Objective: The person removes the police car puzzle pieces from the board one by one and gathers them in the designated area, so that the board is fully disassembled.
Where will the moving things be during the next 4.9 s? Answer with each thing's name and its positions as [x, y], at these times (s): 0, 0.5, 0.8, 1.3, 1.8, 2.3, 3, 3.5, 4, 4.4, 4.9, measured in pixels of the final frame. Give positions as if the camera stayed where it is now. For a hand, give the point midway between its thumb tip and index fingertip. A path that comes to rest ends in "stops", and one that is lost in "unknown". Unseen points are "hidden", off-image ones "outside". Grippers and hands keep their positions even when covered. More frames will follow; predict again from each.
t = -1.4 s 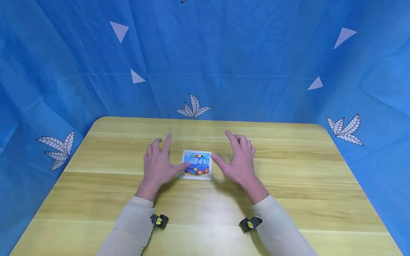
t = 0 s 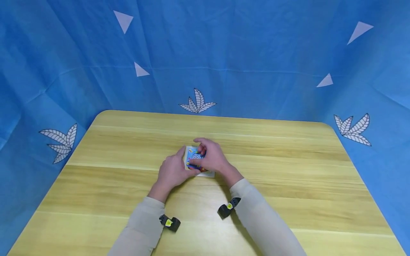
right hand: [193, 150] [192, 153] [190, 155] [189, 157] [190, 158] [190, 157] [191, 156] stops

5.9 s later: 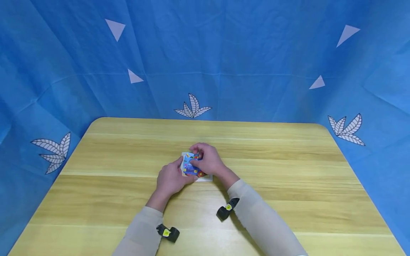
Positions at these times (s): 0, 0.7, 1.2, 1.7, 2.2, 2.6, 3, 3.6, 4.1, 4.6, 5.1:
light blue corner puzzle piece: [188, 157] [188, 157] [189, 157] [189, 156] [189, 157] [194, 156] [203, 153] [213, 152] [220, 151] [223, 151] [224, 152]
right hand: [192, 155] [192, 155] [192, 156] [192, 156] [193, 156] [199, 155] [208, 153] [216, 152] [223, 150] [227, 151] [227, 151]

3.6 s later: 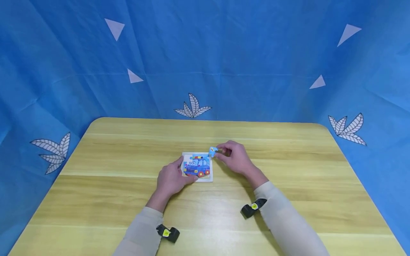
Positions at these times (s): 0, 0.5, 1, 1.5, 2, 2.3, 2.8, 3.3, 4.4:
light blue corner puzzle piece: [213, 152] [220, 151] [224, 151] stops
right hand: [216, 152] [223, 150] [228, 150] [227, 151] [228, 150] [225, 152] [217, 154] [207, 155] [194, 157]

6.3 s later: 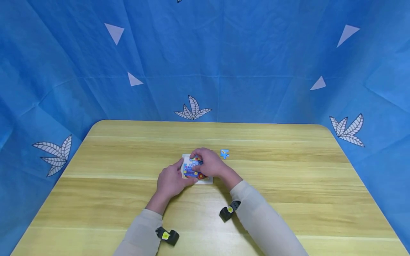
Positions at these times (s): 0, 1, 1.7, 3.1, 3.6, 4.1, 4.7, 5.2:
puzzle piece with police siren lights: [196, 159] [195, 161] [196, 162] [194, 163] [200, 163] [208, 161] [222, 157] [230, 155]
right hand: [193, 163] [194, 160] [196, 163] [198, 161] [204, 162] [212, 161] [225, 159] [232, 157]

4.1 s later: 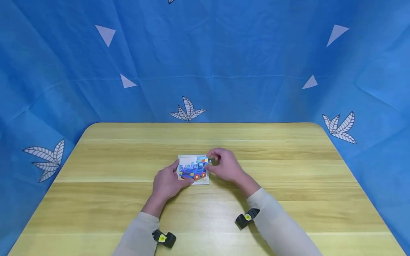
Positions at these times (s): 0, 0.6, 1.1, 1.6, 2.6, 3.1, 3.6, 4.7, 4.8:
puzzle piece with police siren lights: [203, 161] [218, 157] [226, 155] [232, 154] stops
right hand: [207, 162] [220, 159] [227, 157] [233, 155] [235, 154] [235, 154] [236, 154] [232, 158] [231, 159]

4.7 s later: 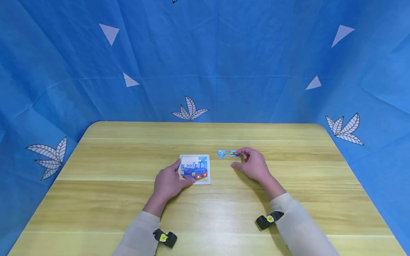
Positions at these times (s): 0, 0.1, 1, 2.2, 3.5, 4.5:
right hand: [234, 159] [233, 159] [213, 161] [204, 162] stops

